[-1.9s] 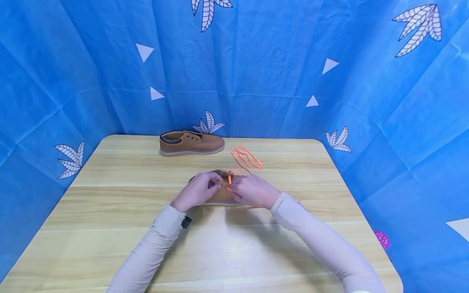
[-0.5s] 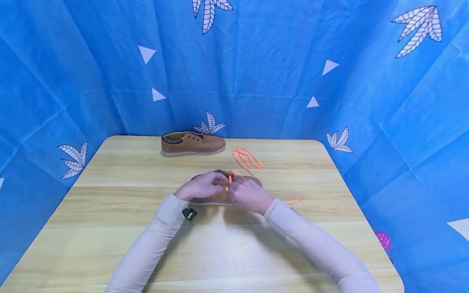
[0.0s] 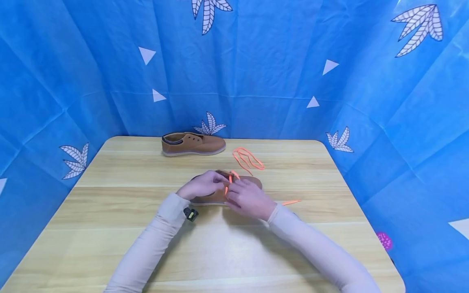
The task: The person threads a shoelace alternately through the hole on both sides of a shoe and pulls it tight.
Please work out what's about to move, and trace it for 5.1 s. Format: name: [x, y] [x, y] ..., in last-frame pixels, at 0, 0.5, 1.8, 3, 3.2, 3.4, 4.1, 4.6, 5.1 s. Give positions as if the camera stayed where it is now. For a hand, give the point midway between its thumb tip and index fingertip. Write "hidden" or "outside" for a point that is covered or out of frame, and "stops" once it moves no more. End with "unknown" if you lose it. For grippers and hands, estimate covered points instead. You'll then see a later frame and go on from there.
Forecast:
orange shoelace: [231, 181] [235, 192] [231, 184] [229, 180] [229, 180] [229, 180] [231, 183] [231, 185] [233, 188]
left hand: [226, 186] [225, 186] [205, 155] [195, 139] [191, 144] [187, 155] [190, 167] [209, 163] [219, 172]
right hand: [225, 198] [249, 185] [242, 189] [243, 189] [242, 189] [242, 189] [240, 202] [248, 202] [258, 190]

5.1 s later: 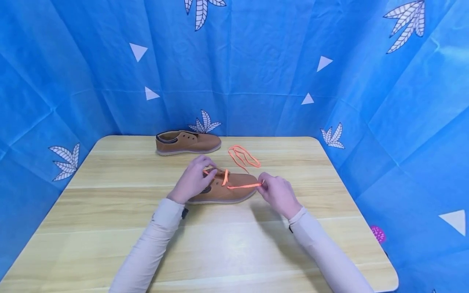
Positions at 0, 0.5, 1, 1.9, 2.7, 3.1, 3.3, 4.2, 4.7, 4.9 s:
orange shoelace: [229, 186] [234, 187] [244, 185] [225, 182] [221, 172] [225, 170] [226, 172] [235, 178] [236, 183] [234, 186]
left hand: [214, 171] [226, 182] [236, 192] [223, 176] [208, 164] [211, 165] [209, 161] [213, 174] stops
right hand: [254, 188] [251, 187] [248, 184] [221, 185] [217, 176] [220, 168] [224, 157] [222, 134] [222, 152] [221, 159]

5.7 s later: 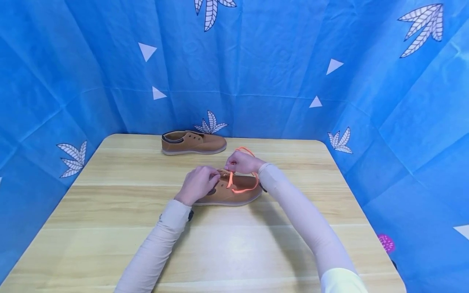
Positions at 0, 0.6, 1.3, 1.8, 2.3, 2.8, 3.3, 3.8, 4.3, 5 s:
orange shoelace: [234, 186] [234, 185] [235, 181] [234, 180] [230, 181] stops
left hand: [217, 178] [222, 180] [222, 180] [217, 181] [216, 202] [210, 227] [201, 236] [202, 224] [226, 174] [225, 176]
right hand: [225, 170] [224, 172] [246, 183] [246, 188] [247, 188] [247, 189] [247, 189] [240, 179] [226, 175] [227, 178]

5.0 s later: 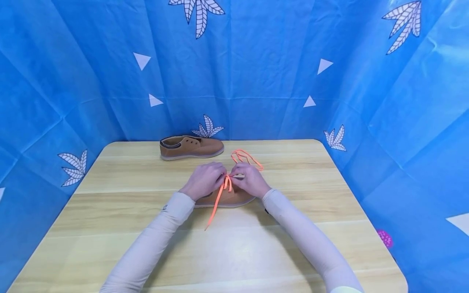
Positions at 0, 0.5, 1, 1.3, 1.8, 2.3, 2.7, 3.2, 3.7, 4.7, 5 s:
left hand: [223, 177] [221, 178] [214, 190] [209, 213] [213, 214] [209, 222] [206, 224] unknown
right hand: [225, 179] [227, 179] [236, 181] [241, 188] stops

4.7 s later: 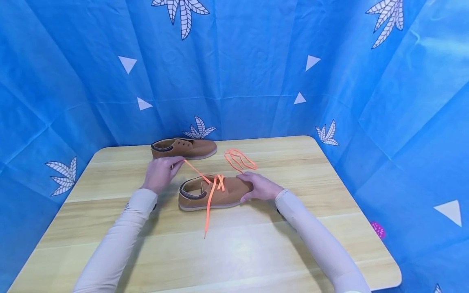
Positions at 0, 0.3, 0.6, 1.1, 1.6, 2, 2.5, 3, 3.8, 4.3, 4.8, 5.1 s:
left hand: [181, 161] [180, 162] [182, 154] [188, 149] [176, 147] [204, 175] [205, 175] [206, 175] [206, 175] [205, 171] stops
right hand: [235, 189] [235, 189] [233, 186] [199, 177] [197, 160] [200, 145] [209, 169] [210, 183] [208, 181] [207, 180] [214, 175] [230, 182]

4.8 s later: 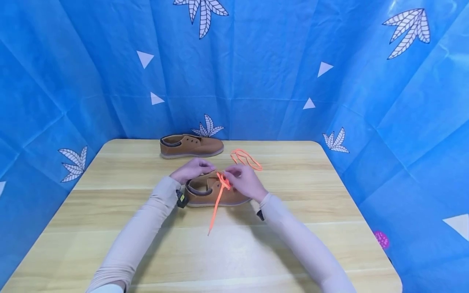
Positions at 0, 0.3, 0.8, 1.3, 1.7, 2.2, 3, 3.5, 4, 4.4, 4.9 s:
left hand: [212, 169] [211, 168] [201, 158] [192, 145] [189, 142] [194, 160] [212, 169] [209, 167] [193, 164] [192, 165] [209, 183]
right hand: [221, 174] [236, 182] [239, 188] [239, 188] [239, 188] [239, 188] [239, 188] [239, 188] [239, 188] [239, 187] [216, 194]

